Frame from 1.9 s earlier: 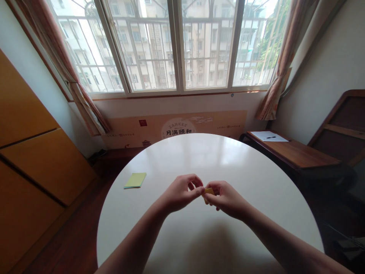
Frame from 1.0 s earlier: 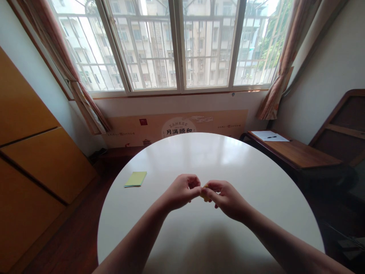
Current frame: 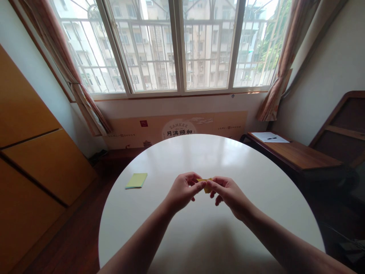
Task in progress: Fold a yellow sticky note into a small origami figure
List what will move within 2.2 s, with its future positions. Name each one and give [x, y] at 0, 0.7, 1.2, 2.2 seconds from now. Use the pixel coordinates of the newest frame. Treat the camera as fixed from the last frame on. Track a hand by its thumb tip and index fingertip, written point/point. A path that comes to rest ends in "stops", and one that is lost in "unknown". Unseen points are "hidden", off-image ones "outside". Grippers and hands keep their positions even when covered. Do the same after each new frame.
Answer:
folded yellow sticky note: [205, 185] [204, 180] [206, 175] [204, 180]
left hand: [207, 183]/[204, 185] [201, 174]/[199, 184] [208, 182]/[206, 191] [207, 184]/[212, 185]
right hand: [206, 182]/[205, 189] [208, 182]/[207, 189] [211, 178]/[213, 180] [210, 180]/[212, 182]

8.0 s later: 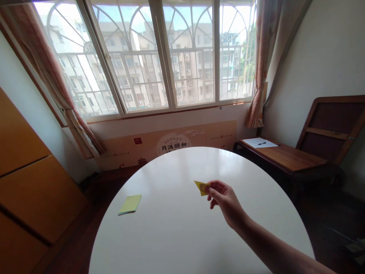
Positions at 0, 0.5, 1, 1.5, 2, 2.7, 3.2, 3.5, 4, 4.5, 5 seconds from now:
folded yellow sticky note: [202, 187] [199, 195] [199, 203] [196, 206] [197, 208] [198, 206] [198, 206] [199, 206] [198, 208] [197, 201] [196, 200]
right hand: [206, 188]/[206, 188] [202, 196]/[205, 195] [201, 201]/[203, 199] [199, 205]/[199, 206] [200, 208]/[198, 207] [201, 202]/[200, 203] [199, 203]/[200, 202] [200, 203]/[201, 202] [199, 203]/[198, 205] [201, 199]/[200, 199] [201, 200]/[200, 197]

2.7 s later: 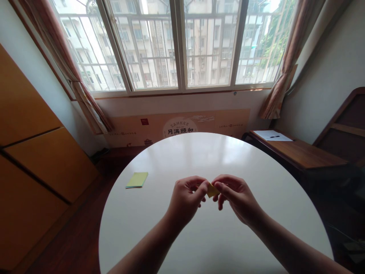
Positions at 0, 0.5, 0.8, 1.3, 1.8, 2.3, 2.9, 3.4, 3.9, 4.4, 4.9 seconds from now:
folded yellow sticky note: [211, 190] [211, 189] [213, 189] [210, 192] [209, 185] [209, 183] [208, 181] [204, 181] stops
left hand: [208, 184]/[212, 190] [208, 183]/[213, 191] [210, 186]/[216, 190] [211, 190]/[212, 193] [204, 175]/[213, 188] [210, 188]/[215, 184] [214, 184]/[215, 184] [209, 181]/[209, 187] [208, 184]/[207, 188] [206, 182]/[205, 187] [206, 181]/[203, 187]
right hand: [216, 186]/[213, 187] [213, 187]/[212, 185] [214, 187]/[214, 185] [212, 187]/[210, 189] [215, 183]/[213, 183] [214, 184]/[212, 180] [213, 182]/[211, 184] [209, 186]/[206, 186] [209, 187]/[207, 192] [207, 191]/[205, 194] [207, 192]/[209, 197]

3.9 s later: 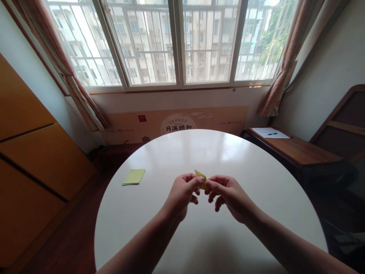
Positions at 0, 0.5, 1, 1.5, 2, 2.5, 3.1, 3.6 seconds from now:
right hand: [206, 183]/[204, 188] [203, 187]/[202, 190] [204, 188]/[206, 193] [204, 185]/[206, 192] [206, 182]/[205, 190] [208, 181]/[210, 186] [207, 181]/[207, 186] [205, 182]/[212, 190]

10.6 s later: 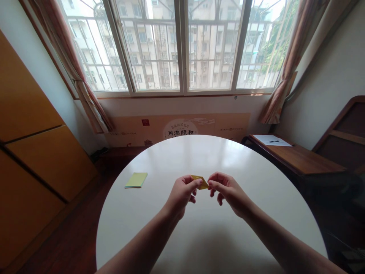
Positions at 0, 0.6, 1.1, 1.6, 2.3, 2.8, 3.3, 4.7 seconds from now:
folded yellow sticky note: [201, 183] [205, 187] [206, 190] [203, 184] [208, 175] [206, 175] [208, 178] [204, 177]
left hand: [204, 181]/[202, 185] [209, 186]/[208, 190] [210, 186]/[208, 190] [203, 179]/[201, 182] [200, 177]/[200, 174] [207, 181]/[207, 184] [201, 179]/[203, 177] [206, 181]/[197, 184]
right hand: [208, 182]/[209, 185] [210, 190]/[211, 189] [212, 192]/[211, 192] [215, 184]/[211, 182] [210, 177]/[210, 180] [208, 181]/[209, 184] [209, 180]/[208, 183] [206, 184]/[203, 184]

